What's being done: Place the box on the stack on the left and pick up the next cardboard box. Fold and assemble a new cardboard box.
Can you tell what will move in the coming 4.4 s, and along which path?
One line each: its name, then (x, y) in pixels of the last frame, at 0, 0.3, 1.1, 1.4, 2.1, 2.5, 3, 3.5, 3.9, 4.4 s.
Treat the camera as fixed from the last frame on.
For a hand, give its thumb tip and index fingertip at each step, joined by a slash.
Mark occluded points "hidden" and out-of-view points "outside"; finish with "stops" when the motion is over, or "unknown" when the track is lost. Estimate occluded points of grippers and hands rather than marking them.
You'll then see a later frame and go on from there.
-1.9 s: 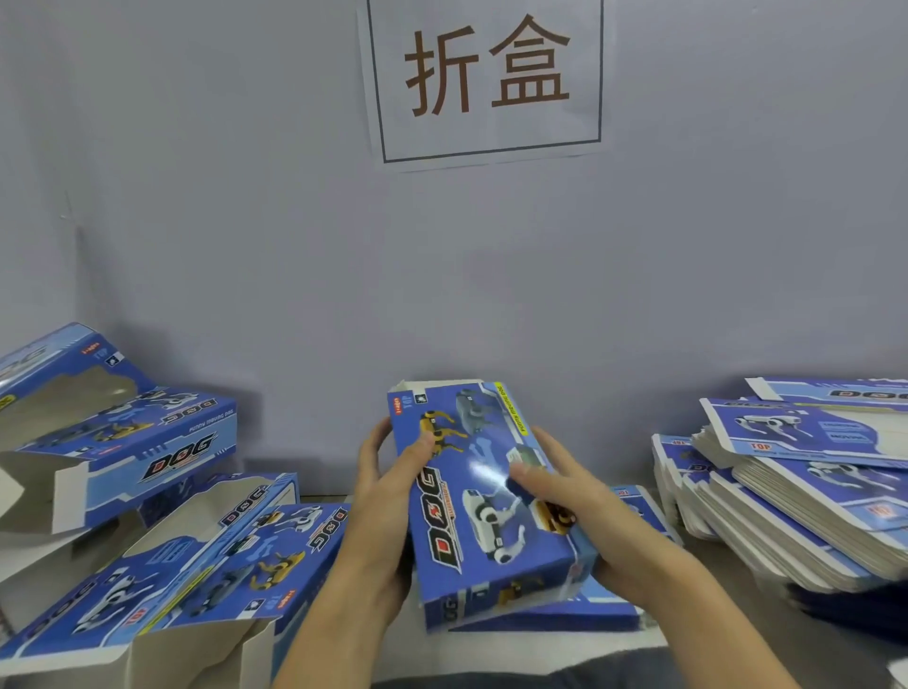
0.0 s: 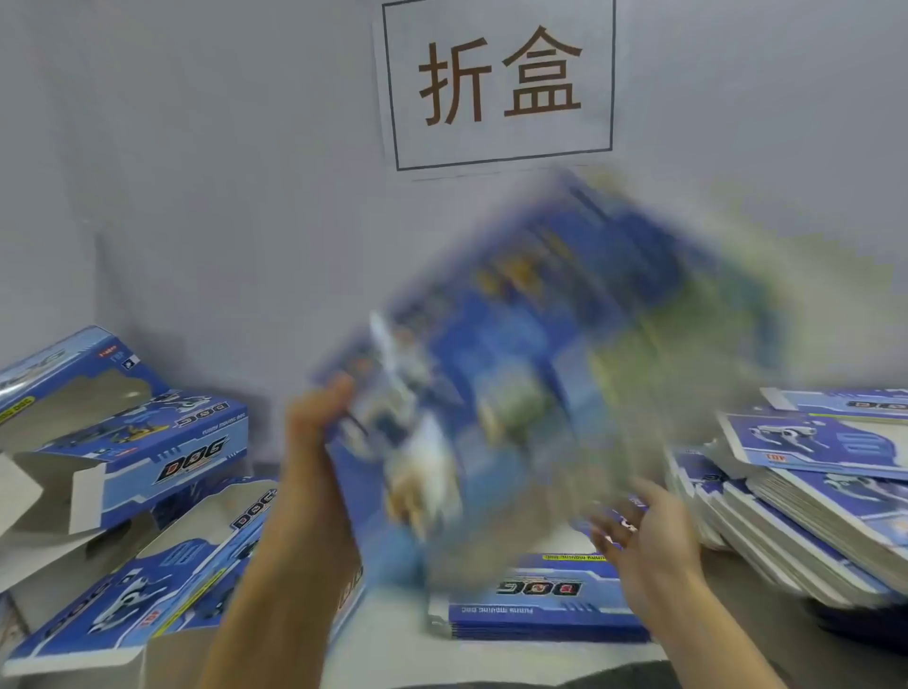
blue robot dog toy box: (539, 575) (539, 575) (536, 553) (515, 496) (489, 425) (498, 444) (528, 451) (492, 453) (535, 477) (473, 499)
left hand: (371, 375)/(357, 408) (252, 349)/(280, 324) (508, 588)/(510, 562) (494, 504)/(447, 437) (430, 433)/(420, 424) (537, 467)/(444, 407) (504, 471)/(470, 430) (485, 424)/(423, 390) (518, 438)/(468, 381) (381, 358)/(362, 343)
right hand: (620, 485)/(597, 480) (588, 493)/(569, 482) (527, 598)/(509, 561) (535, 503)/(517, 491) (570, 426)/(561, 412) (562, 427)/(551, 410) (584, 427)/(551, 417) (520, 450)/(517, 412) (558, 404)/(591, 351) (485, 434)/(519, 347)

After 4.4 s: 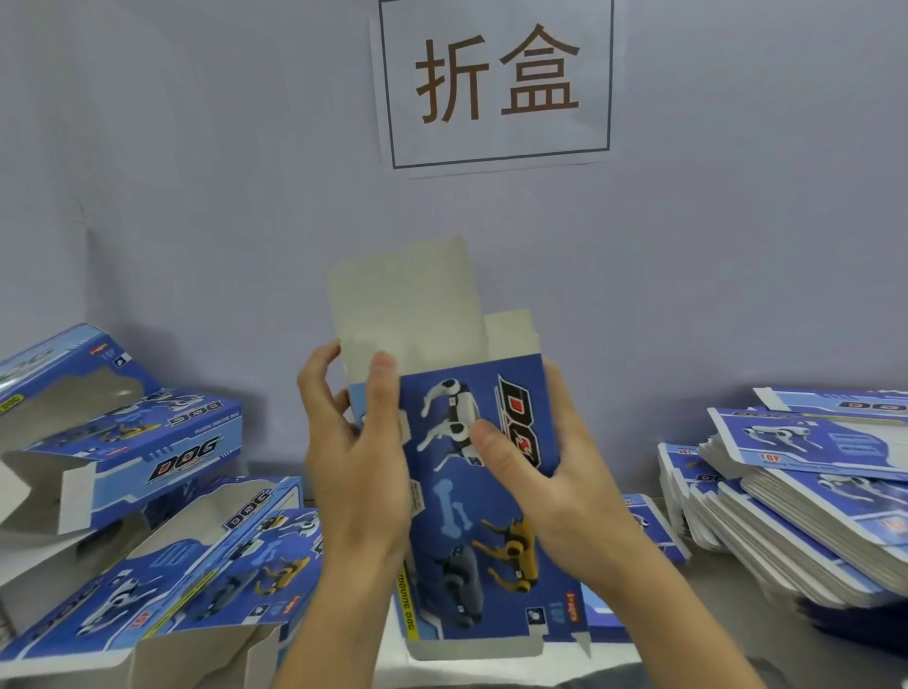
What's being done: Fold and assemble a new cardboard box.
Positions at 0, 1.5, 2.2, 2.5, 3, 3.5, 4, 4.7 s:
blue robot dog toy box: (468, 497) (570, 494) (510, 511) (504, 514) (525, 514) (515, 523) (515, 523) (511, 515)
left hand: (376, 356)/(356, 340) (540, 350)/(518, 321) (471, 368)/(463, 358) (425, 366)/(442, 343) (406, 362)/(465, 362) (414, 382)/(415, 326) (413, 376)/(433, 332) (359, 349)/(396, 329)
right hand: (480, 432)/(515, 344) (619, 358)/(626, 322) (554, 375)/(528, 350) (564, 377)/(520, 350) (594, 357)/(528, 367) (571, 383)/(549, 325) (570, 384)/(546, 352) (539, 387)/(546, 319)

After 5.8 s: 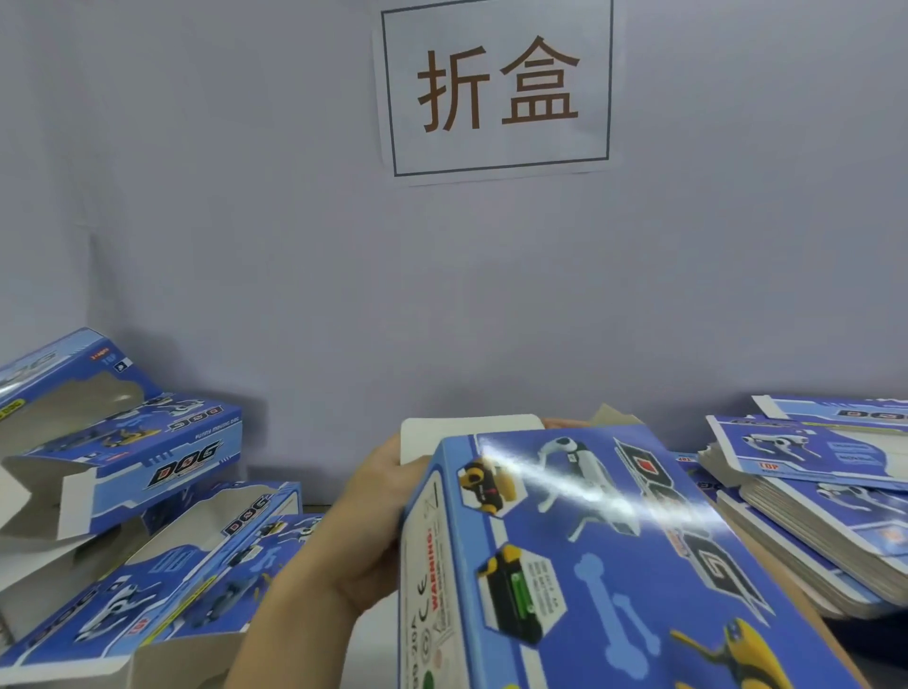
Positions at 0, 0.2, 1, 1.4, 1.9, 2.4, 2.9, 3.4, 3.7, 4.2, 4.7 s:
blue robot dog toy box: (577, 602) (588, 615) (589, 612) (571, 583) (579, 480) (521, 469) (499, 499) (495, 499) (495, 487) (497, 498) (496, 510)

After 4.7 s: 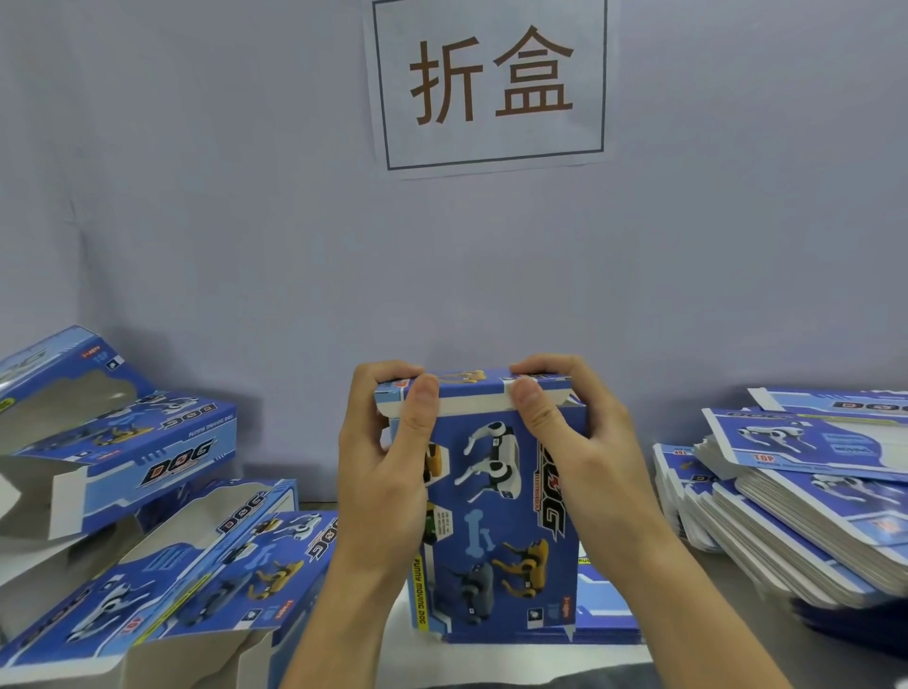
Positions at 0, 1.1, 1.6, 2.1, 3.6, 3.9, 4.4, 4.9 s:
blue robot dog toy box: (490, 504) (486, 484) (493, 485) (505, 483) (516, 423) (459, 505) (475, 561) (490, 568)
left hand: (426, 385)/(429, 384) (412, 402)/(421, 367) (426, 405)/(438, 374) (442, 410)/(447, 374) (442, 428)/(424, 440) (418, 429)/(402, 404) (437, 433)/(410, 410) (463, 434)/(448, 405)
right hand: (520, 386)/(511, 375) (522, 415)/(505, 369) (543, 401)/(509, 378) (541, 401)/(535, 369) (558, 417)/(583, 376) (507, 469)/(510, 425) (515, 457)/(508, 429) (521, 450)/(519, 405)

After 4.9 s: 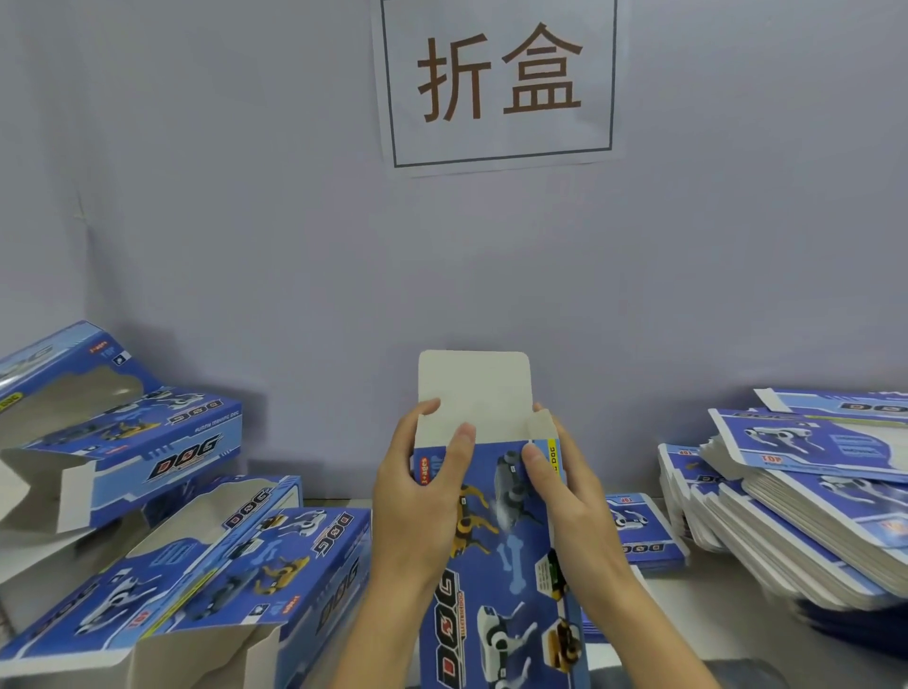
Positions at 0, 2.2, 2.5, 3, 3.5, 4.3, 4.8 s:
blue robot dog toy box: (497, 565) (524, 597) (538, 612) (539, 619) (536, 616) (523, 546) (503, 419)
left hand: (471, 431)/(455, 403) (440, 478)/(446, 486) (468, 478)/(475, 463) (474, 461)/(477, 459) (475, 484)/(484, 460) (431, 415)/(471, 436) (464, 469)/(472, 428)
right hand: (528, 448)/(526, 403) (523, 444)/(485, 453) (530, 473)/(509, 473) (538, 463)/(519, 457) (541, 475)/(531, 458) (548, 424)/(558, 389) (661, 432)/(636, 413)

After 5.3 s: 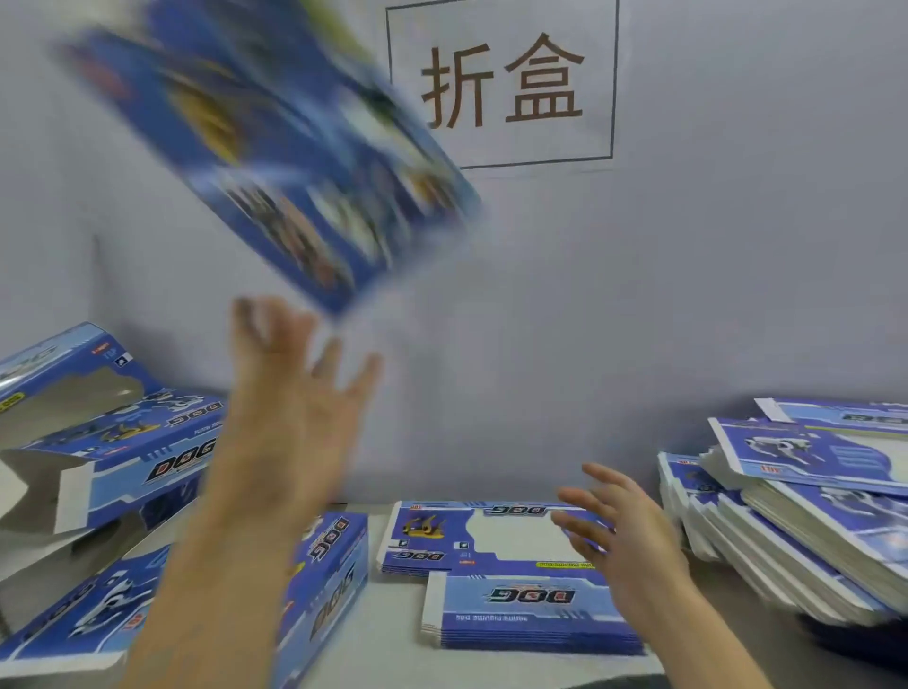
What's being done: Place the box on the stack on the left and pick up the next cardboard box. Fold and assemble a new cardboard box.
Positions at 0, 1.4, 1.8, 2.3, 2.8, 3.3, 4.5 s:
blue robot dog toy box: (528, 568) (524, 550) (525, 426) (482, 434) (475, 448) (467, 444) (514, 460)
left hand: (337, 315)/(305, 272) (494, 555)/(494, 571) (417, 464)/(393, 437) (456, 422)/(411, 385) (519, 456)/(425, 388) (493, 440)/(384, 400) (480, 442)/(425, 397)
right hand: (589, 494)/(576, 471) (521, 562)/(501, 550) (602, 427)/(574, 437) (559, 428)/(560, 409) (523, 440)/(537, 386) (518, 442)/(539, 408) (612, 394)/(596, 373)

